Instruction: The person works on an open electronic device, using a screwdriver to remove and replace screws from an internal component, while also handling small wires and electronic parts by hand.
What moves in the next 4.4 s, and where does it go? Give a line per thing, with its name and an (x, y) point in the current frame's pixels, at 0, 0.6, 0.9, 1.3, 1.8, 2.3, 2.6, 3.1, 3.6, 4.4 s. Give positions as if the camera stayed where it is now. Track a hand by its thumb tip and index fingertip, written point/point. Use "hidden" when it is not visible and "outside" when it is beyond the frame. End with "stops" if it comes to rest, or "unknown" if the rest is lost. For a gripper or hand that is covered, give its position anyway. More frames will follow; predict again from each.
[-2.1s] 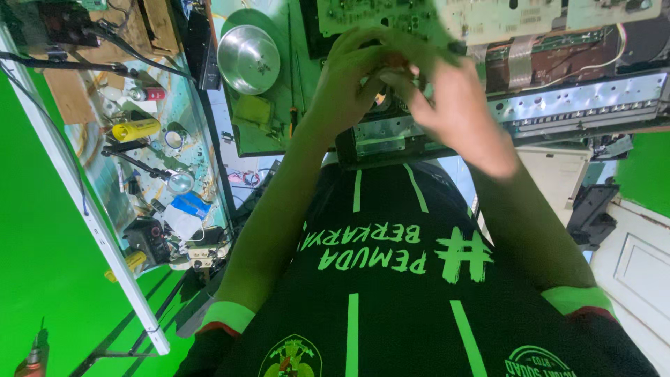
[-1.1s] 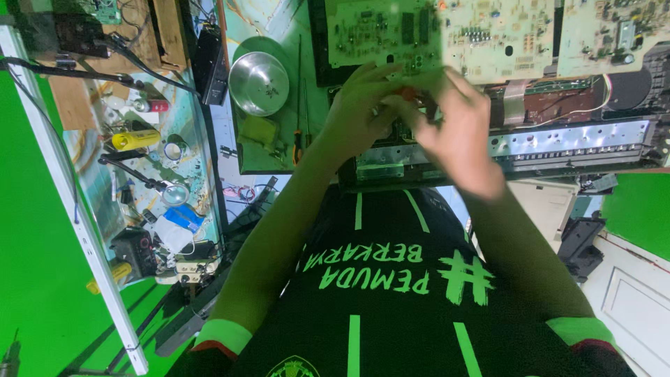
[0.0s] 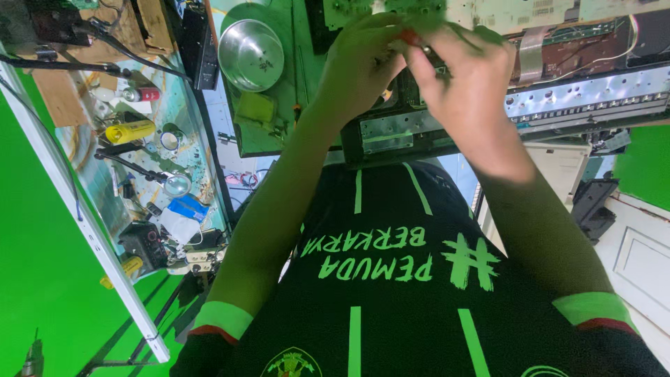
orange-handled screwdriver: (406, 38) (402, 42) (405, 48) (402, 51) (409, 49) (397, 58) (401, 48) (460, 53) (440, 111) hidden
left hand: (412, 52)/(413, 38) (404, 55)/(405, 29) (407, 57)/(411, 36) (405, 61)/(410, 42) (399, 59)/(405, 37) (403, 65)/(407, 50) (402, 65)/(408, 40) (378, 92)/(380, 67) (378, 125)/(373, 119) (396, 130)/(394, 123)
right hand: (419, 48)/(419, 37) (418, 57)/(420, 40) (417, 62)/(417, 39) (422, 65)/(424, 45) (424, 63)/(429, 45) (423, 66)/(412, 53) (418, 59)/(406, 35) (505, 28)/(503, 25) (448, 113)/(447, 105) (461, 119)/(462, 115)

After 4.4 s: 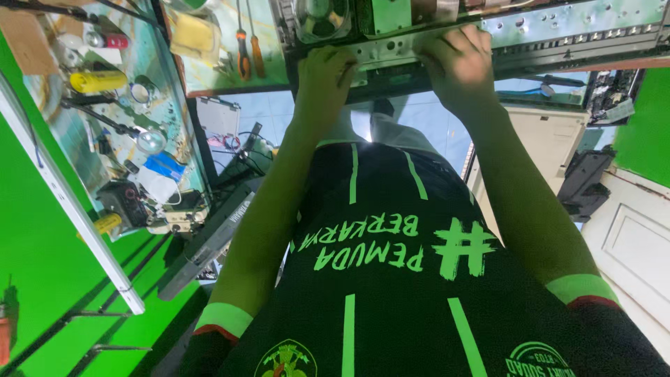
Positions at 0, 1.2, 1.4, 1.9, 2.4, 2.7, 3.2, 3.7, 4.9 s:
red-orange handled pliers: hidden outside outside outside outside outside outside (665, 13) outside
left hand: (354, 70)/(352, 62) (401, 101)/(392, 104) (427, 109)/(422, 98) (513, 115)/(508, 108) (661, 81)/outside outside outside outside outside
right hand: (425, 57)/(426, 53) (465, 90)/(470, 90) (503, 100)/(506, 98) (592, 139)/(605, 136) outside outside outside outside outside

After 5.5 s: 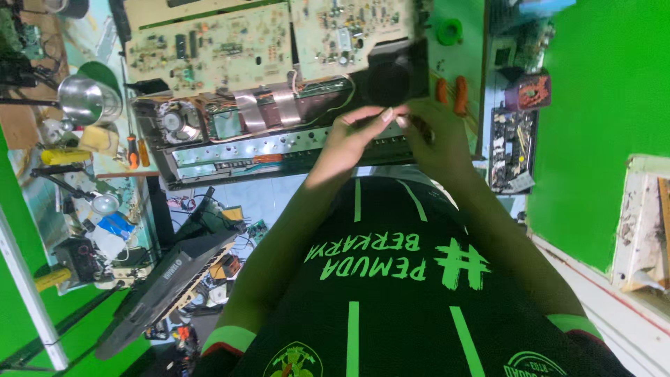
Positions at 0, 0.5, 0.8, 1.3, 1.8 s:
small thin wire piece: (397, 112) (273, 160) (228, 196) (206, 191) (190, 160)
left hand: (388, 117)/(395, 116) (274, 168)/(288, 173) (224, 204)/(242, 206) (204, 194)/(219, 193) (193, 164)/(209, 162)
right hand: (401, 122)/(398, 113) (285, 176)/(284, 168) (236, 206)/(241, 200) (203, 198)/(207, 191) (185, 166)/(183, 158)

